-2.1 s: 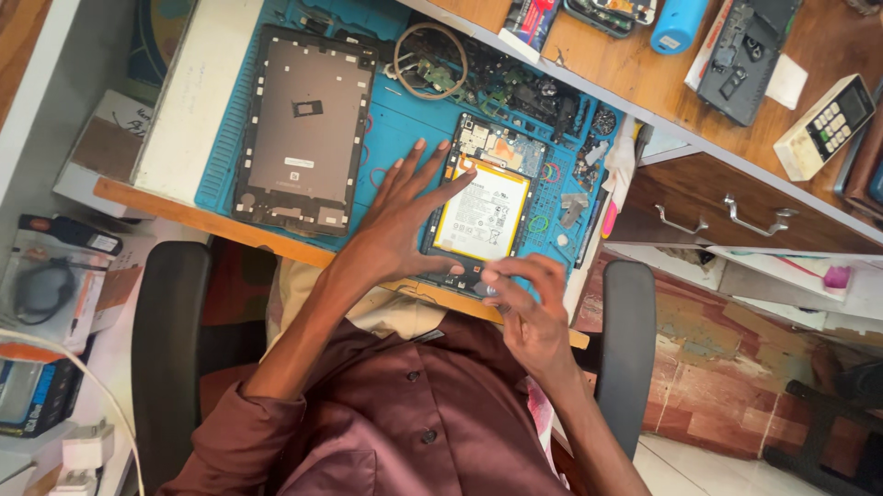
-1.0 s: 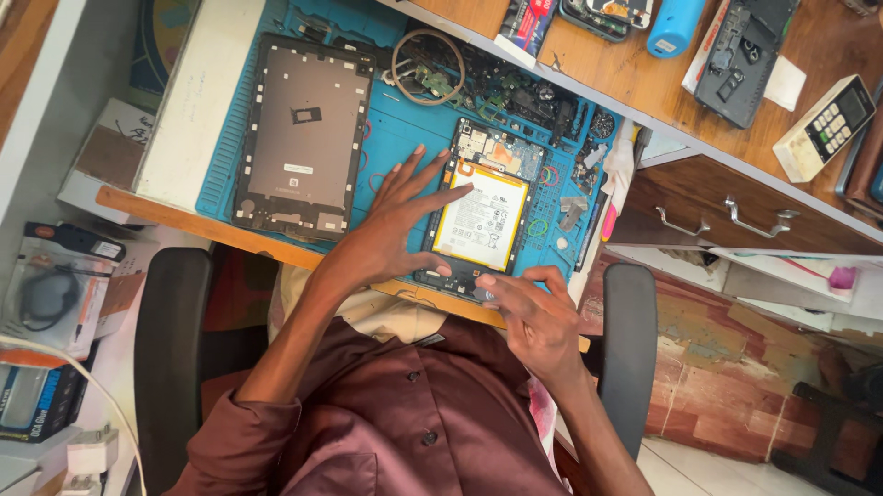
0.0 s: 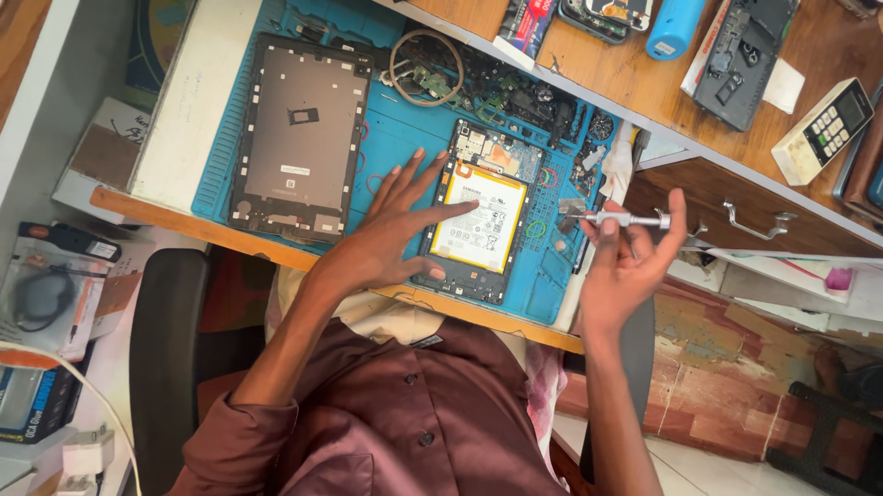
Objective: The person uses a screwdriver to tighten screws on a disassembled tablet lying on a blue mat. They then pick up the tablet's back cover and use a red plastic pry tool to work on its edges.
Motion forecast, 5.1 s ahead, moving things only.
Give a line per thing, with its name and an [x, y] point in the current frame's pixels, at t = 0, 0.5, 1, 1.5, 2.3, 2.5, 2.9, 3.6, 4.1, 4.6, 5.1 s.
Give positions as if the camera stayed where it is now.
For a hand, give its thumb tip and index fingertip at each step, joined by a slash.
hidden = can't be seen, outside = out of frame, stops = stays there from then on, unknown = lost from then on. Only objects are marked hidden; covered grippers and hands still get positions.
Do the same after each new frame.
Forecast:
silver precision screwdriver: [621, 219] [590, 207] [554, 232] [468, 251] [464, 254] [464, 255] [465, 254] [463, 255] [464, 257] [459, 260] [434, 279]
left hand: [437, 281]/[475, 205] [438, 281]/[474, 205] [434, 284]/[460, 220] [385, 269]/[407, 247] [389, 265]/[408, 245] [389, 266]/[408, 244] [387, 265]/[409, 243] [389, 297]/[414, 283] [382, 288]/[405, 279] stops
right hand: [608, 220]/[679, 195] [580, 210]/[640, 174] [540, 235]/[585, 196] [448, 266]/[485, 205] [443, 269]/[484, 208] [446, 269]/[487, 209] [447, 269]/[490, 209] [446, 270]/[489, 210] [448, 271]/[491, 212] [443, 275]/[485, 214] [428, 290]/[445, 248]

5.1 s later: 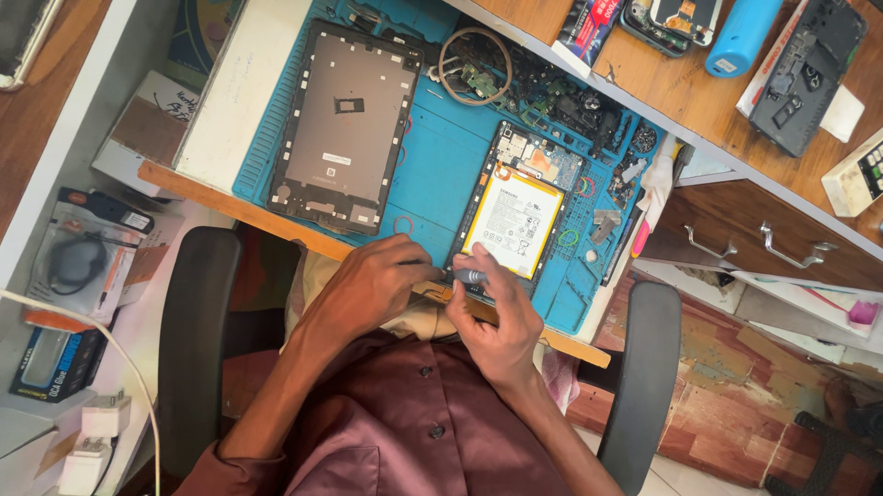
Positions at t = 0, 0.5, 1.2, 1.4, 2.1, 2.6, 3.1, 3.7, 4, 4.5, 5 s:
silver precision screwdriver: [466, 276] [467, 275] [467, 273] [462, 276] [457, 277] [456, 276] [456, 276] [454, 280] [454, 280] [565, 240] [626, 229]
left hand: [410, 281]/[434, 273] [405, 282]/[426, 274] [408, 277]/[430, 269] [408, 276]/[431, 267] [404, 275]/[431, 266] [403, 274]/[428, 258] [406, 265]/[425, 254] [402, 271]/[426, 255] [401, 272]/[430, 254] [415, 280]/[440, 275] [408, 279]/[438, 275]
right hand: [457, 286]/[482, 245] [451, 298]/[443, 265] [479, 282]/[472, 244] [478, 284]/[465, 253] [473, 288]/[459, 257] [469, 287]/[441, 274] [449, 286]/[450, 254] [477, 284]/[451, 256] [480, 287]/[449, 259] [557, 247]/[610, 217] [623, 233]/[683, 212]

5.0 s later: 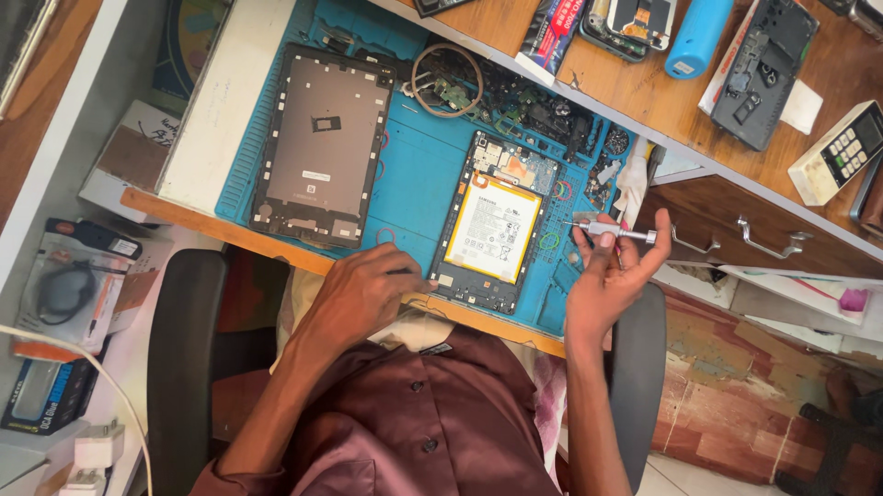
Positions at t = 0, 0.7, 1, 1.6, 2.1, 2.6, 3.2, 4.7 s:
silver precision screwdriver: [608, 230] [508, 252] [491, 256] [495, 262] [495, 262] [496, 265] [471, 264] [458, 263]
left hand: [399, 290]/[428, 284] [448, 281]/[445, 253] [438, 278]/[441, 265] [441, 277]/[432, 270] [439, 278]/[436, 268] [428, 275]/[431, 244] [435, 280]/[430, 248] [432, 258]/[429, 249]
right hand: [605, 234]/[662, 211] [512, 261]/[538, 220] [496, 263]/[519, 221] [490, 270]/[540, 225] [488, 270]/[538, 223] [493, 272]/[539, 232] [472, 272]/[496, 229] [464, 275]/[454, 241]

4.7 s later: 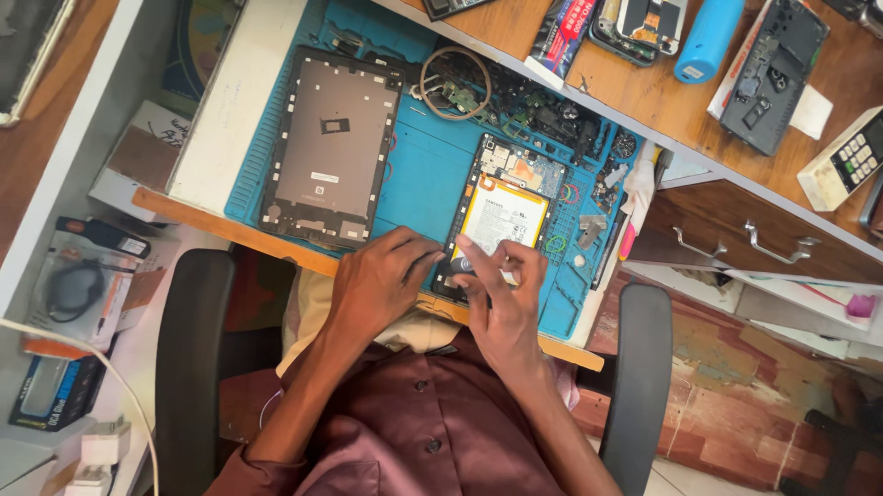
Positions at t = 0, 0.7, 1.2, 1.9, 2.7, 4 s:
silver precision screwdriver: [464, 263] [598, 235] [602, 242] [521, 261] [521, 263] [489, 279]
right hand: [468, 275]/[460, 242] [587, 238]/[652, 211] [587, 245]/[651, 219] [507, 269]/[554, 223] [505, 271]/[555, 225] [517, 286]/[492, 256]

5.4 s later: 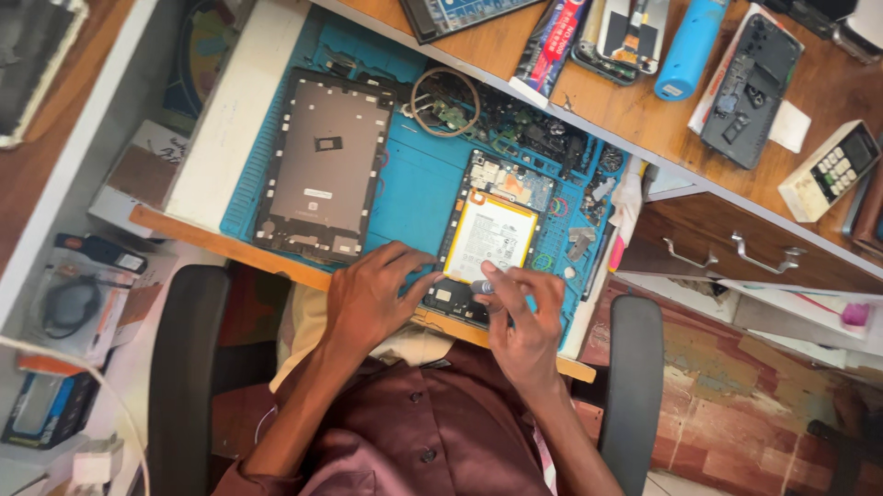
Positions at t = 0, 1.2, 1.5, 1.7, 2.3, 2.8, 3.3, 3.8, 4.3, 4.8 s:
silver precision screwdriver: [483, 287] [612, 236] [610, 235] [615, 238] [537, 288] [528, 287] [528, 287] [530, 291] [505, 311] [496, 312]
left hand: [437, 278]/[428, 263] [439, 276]/[428, 263] [438, 277]/[427, 264] [438, 277]/[427, 264] [458, 285]/[447, 237] [461, 288]/[446, 228] [480, 316]/[467, 222] [476, 309]/[469, 224] stops
right hand: [489, 294]/[487, 267] [597, 234]/[665, 210] [595, 231]/[661, 207] [600, 234]/[666, 214] [531, 285]/[563, 244] [521, 290]/[554, 244] [522, 291]/[554, 244] [525, 294]/[556, 249] [510, 320]/[505, 292] [516, 326]/[501, 300]

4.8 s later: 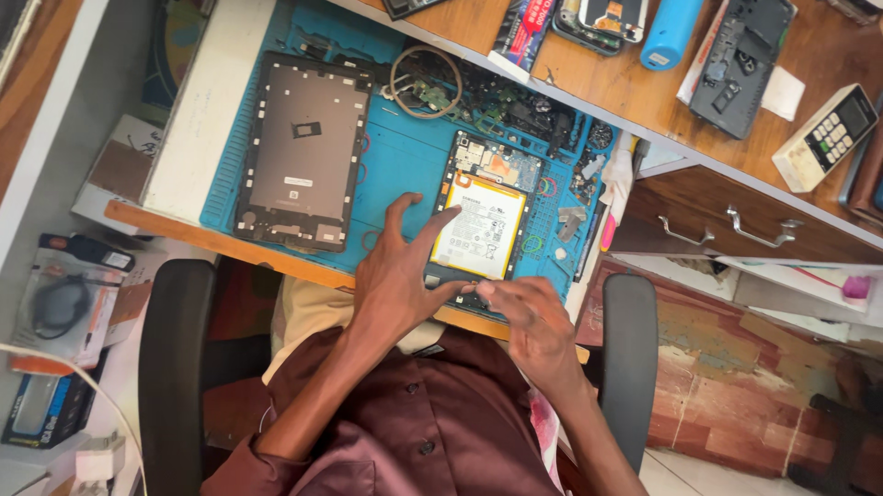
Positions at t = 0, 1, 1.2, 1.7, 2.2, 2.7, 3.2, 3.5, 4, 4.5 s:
silver precision screwdriver: [484, 296] [491, 294] [496, 294] [563, 251] [599, 207] [589, 223] [542, 282] [541, 281] [537, 284] [514, 298]
left hand: [463, 294]/[452, 209] [466, 275]/[451, 206] [469, 274]/[454, 206] [472, 276]/[453, 207] [472, 275]/[452, 207] [472, 275]/[452, 207] [474, 285]/[452, 208] stops
right hand: [506, 310]/[488, 283] [506, 301]/[496, 274] [506, 304]/[498, 273] [549, 255]/[603, 215] [587, 208]/[648, 183] [575, 225]/[624, 199] [527, 284]/[572, 244] [525, 283]/[571, 242] [523, 289]/[568, 247] [513, 309]/[522, 281]

